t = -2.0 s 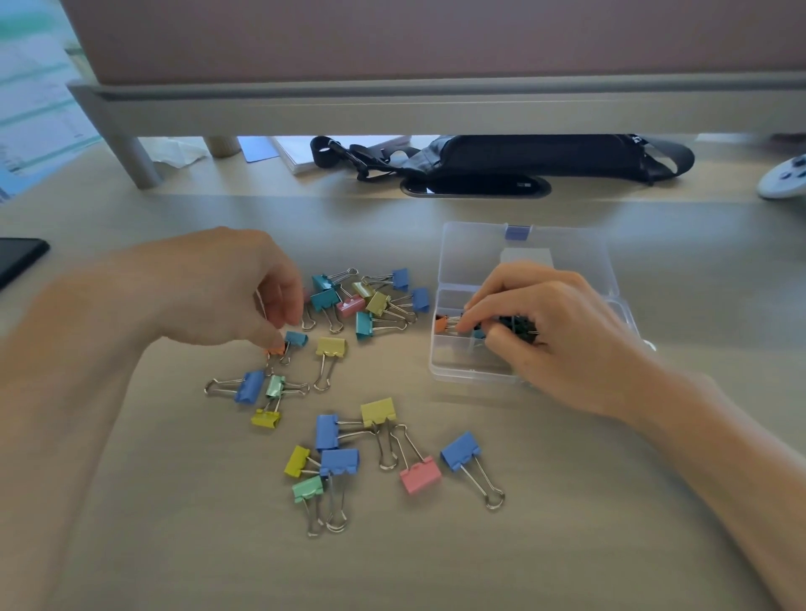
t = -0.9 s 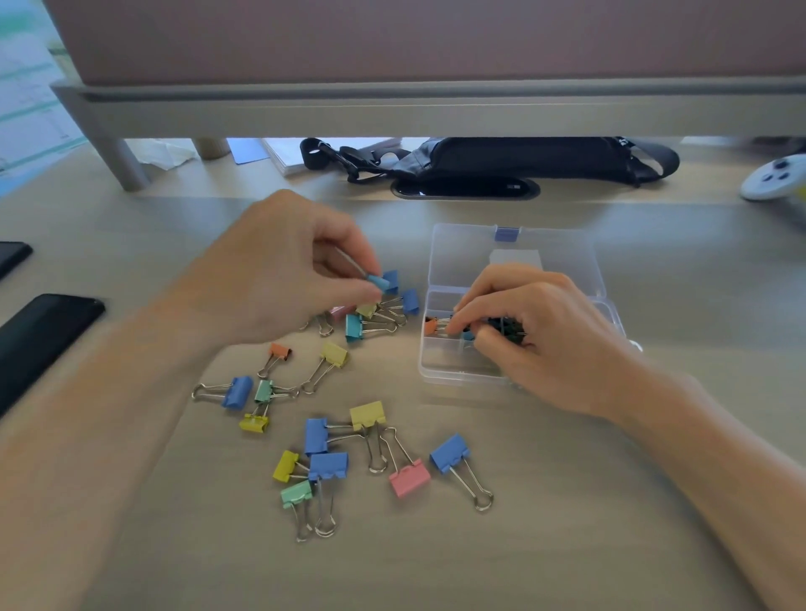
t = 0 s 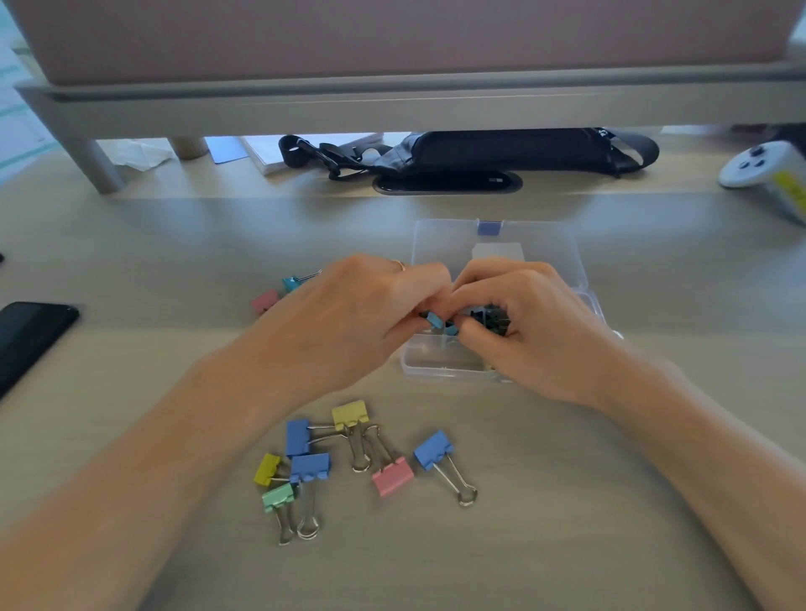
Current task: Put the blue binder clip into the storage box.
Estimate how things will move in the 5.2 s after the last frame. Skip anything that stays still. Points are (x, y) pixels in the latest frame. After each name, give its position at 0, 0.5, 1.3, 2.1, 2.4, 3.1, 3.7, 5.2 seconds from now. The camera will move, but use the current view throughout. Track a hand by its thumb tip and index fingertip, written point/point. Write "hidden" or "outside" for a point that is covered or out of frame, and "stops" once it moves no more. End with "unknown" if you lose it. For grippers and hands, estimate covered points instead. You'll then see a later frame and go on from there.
small orange binder clip: hidden hidden hidden hidden hidden (265, 352) (421, 309) (419, 324)
left hand: (436, 319)/(432, 308) (420, 312)/(443, 296) (430, 325)/(429, 307) (431, 331)/(432, 292) (426, 329)/(428, 289) (273, 364)/(270, 345) (423, 320)/(428, 308) (417, 326)/(414, 321)
right hand: (469, 320)/(435, 325) (464, 320)/(434, 324) (449, 319)/(429, 322) (458, 322)/(450, 322) (456, 321)/(444, 330) (455, 319)/(443, 329) (460, 320)/(442, 327) (449, 318)/(443, 327)

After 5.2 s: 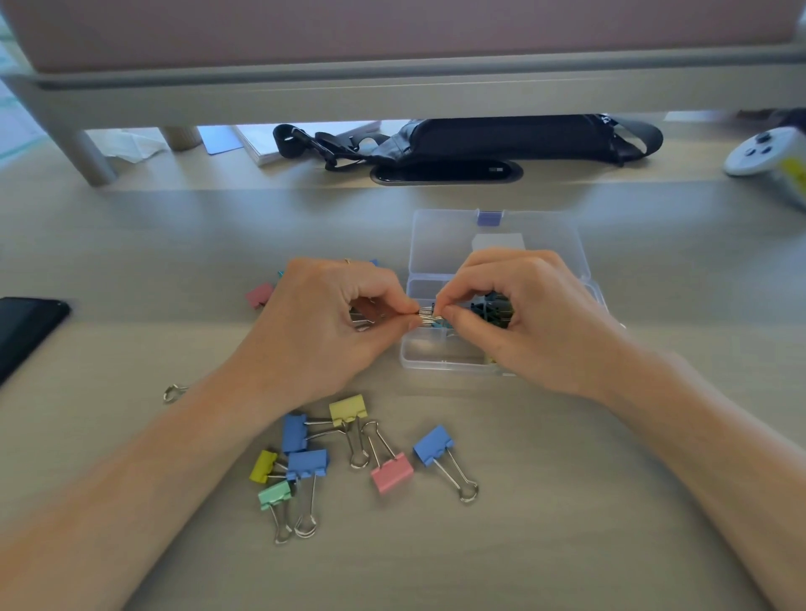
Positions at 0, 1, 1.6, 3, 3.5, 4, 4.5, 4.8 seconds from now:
small yellow binder clip: (235, 424) (235, 424) (235, 424) (235, 424) (235, 424) (246, 416) (305, 412) (423, 271)
left hand: (416, 319)/(414, 314) (409, 331)/(414, 337) (434, 333)/(444, 306) (277, 241)/(302, 233) (331, 277)/(337, 273) (249, 434)/(257, 399) (310, 428)/(309, 415) (408, 278)/(418, 273)
right hand: (449, 310)/(443, 320) (450, 317)/(446, 321) (423, 345)/(447, 281) (497, 309)/(497, 243) (554, 309)/(537, 291) (543, 322)/(527, 300) (540, 325)/(520, 302) (557, 261)/(532, 265)

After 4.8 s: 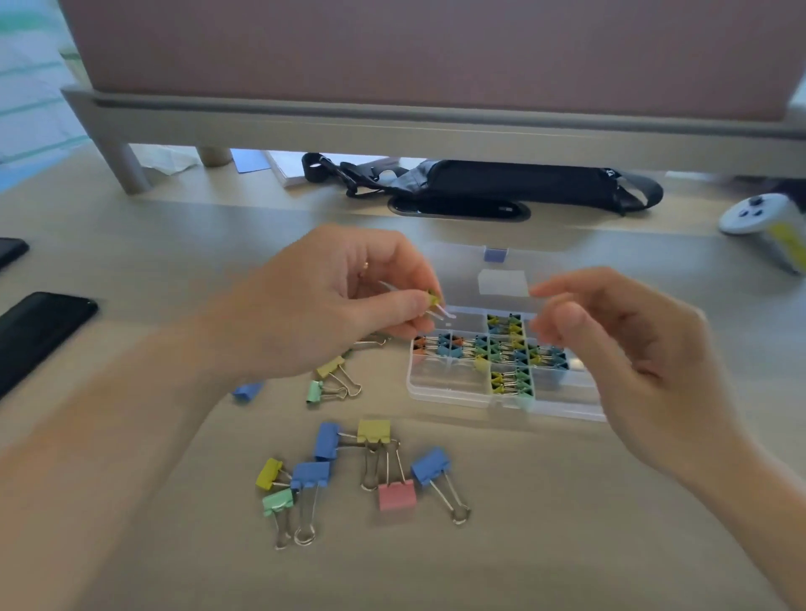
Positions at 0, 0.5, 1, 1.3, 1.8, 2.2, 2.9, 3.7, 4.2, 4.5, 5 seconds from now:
small yellow binder clip: (433, 301) (575, 321) (592, 348) (589, 352) (585, 353) (586, 348) hidden hidden hidden hidden hidden
small mint green binder clip: (315, 393) (315, 393) (315, 393) (315, 393) (320, 389) (312, 358) (558, 316) (577, 324) (588, 357) (595, 360) hidden
left hand: (421, 308)/(430, 304) (544, 301)/(551, 257) (316, 397)/(318, 371) (311, 424)/(330, 373) (337, 422)/(335, 367) (335, 406)/(326, 354) (570, 335)/(572, 322) (575, 334)/(582, 330) (585, 357)/(603, 356) (578, 355)/(593, 364) (572, 332)/(595, 325)
right hand: (556, 305)/(534, 306) (583, 321)/(583, 313) (605, 350)/(605, 351) (602, 352)/(600, 356) (606, 360)/(600, 358) (568, 359)/(575, 352) (570, 356)/(586, 353) (567, 357)/(586, 353) (572, 359)/(588, 350) (579, 350)/(579, 350) (598, 355)/(576, 355)

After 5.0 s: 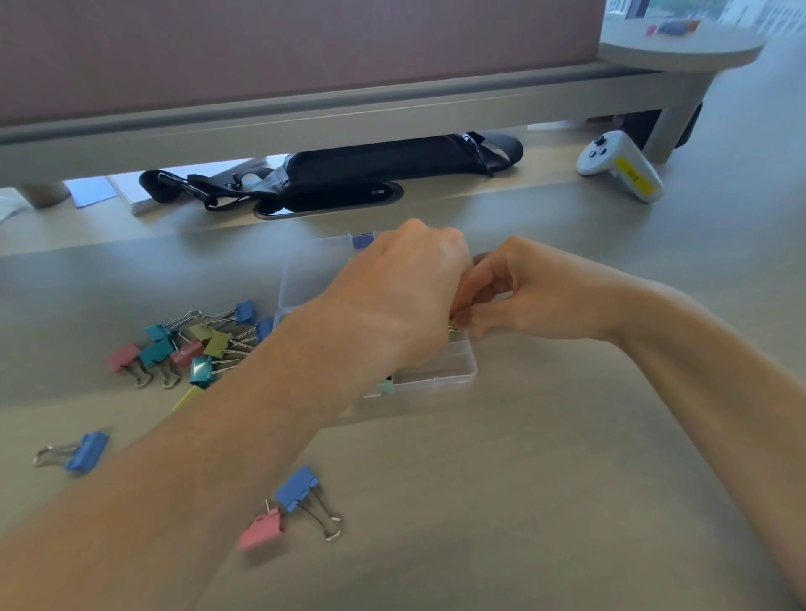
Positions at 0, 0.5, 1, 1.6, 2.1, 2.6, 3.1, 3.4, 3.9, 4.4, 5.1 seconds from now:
small mint green binder clip: hidden hidden hidden (435, 336) (408, 352) stops
small yellow binder clip: (109, 551) (109, 551) (109, 551) (109, 551) (109, 551) (109, 551) (143, 525) (197, 486) (191, 472) (413, 339) (420, 356)
clear plastic storage box: (369, 315) (369, 315) (369, 315) (369, 315) (369, 315) (369, 315) (369, 315) (369, 315) (343, 342) (334, 341) (334, 341)
left hand: (432, 308)/(449, 297) (440, 288)/(454, 269) (450, 283)/(471, 266) (389, 332)/(436, 326) (305, 414)/(323, 408) unknown
right hand: (462, 324)/(438, 330) (449, 329)/(451, 333) (454, 335)/(473, 339) (440, 326)/(443, 327) (439, 328)/(444, 330) (435, 330)/(440, 331) (439, 335)/(440, 338) (435, 338)/(433, 338) (415, 355)/(414, 357) (426, 319)/(414, 310) (428, 367)/(423, 358)

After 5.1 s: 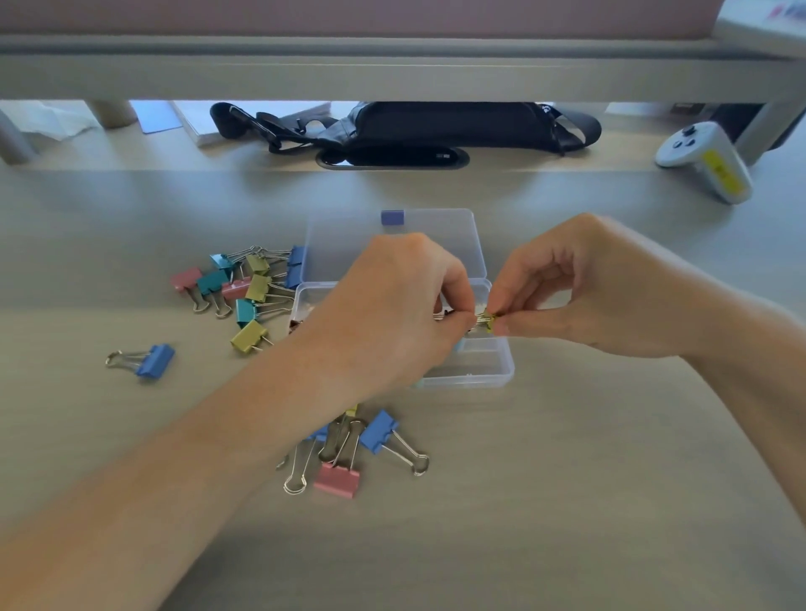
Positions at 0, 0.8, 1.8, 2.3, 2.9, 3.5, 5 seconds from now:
small mint green binder clip: (260, 437) (260, 437) (260, 437) (267, 417) (274, 394) (492, 303) (487, 308)
left hand: (469, 313)/(469, 320) (432, 321)/(472, 331) (336, 401)/(358, 397) unknown
right hand: (495, 331)/(494, 321) (497, 319)/(487, 326) (485, 317)/(469, 311) (485, 318)/(469, 312) (483, 318)/(470, 311) (480, 320)/(469, 303) (490, 315)/(468, 305)

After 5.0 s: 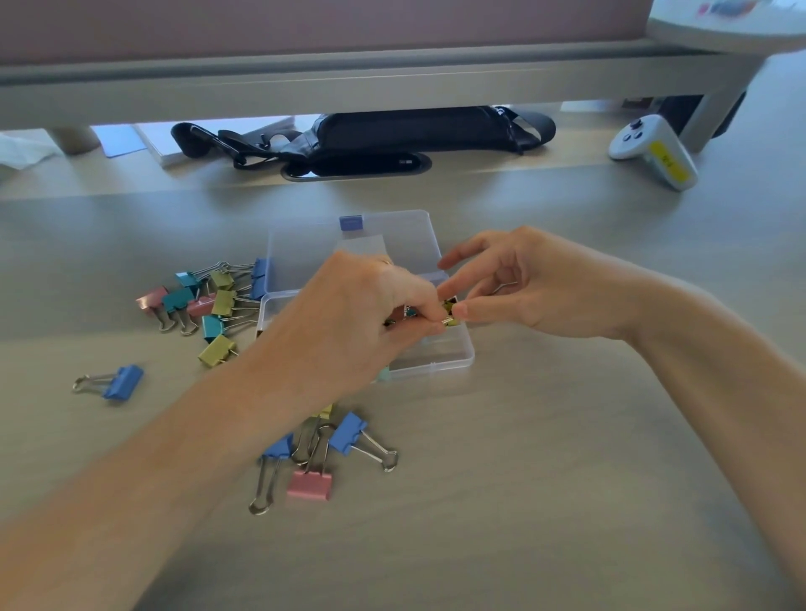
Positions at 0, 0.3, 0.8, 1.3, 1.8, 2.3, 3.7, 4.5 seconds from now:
left hand: (441, 325)/(448, 322) (439, 314)/(452, 308) (440, 319)/(458, 311) (420, 304)/(444, 302) (437, 310)/(452, 312) (412, 282)/(420, 267) (456, 314)/(424, 305) (444, 320)/(446, 309)

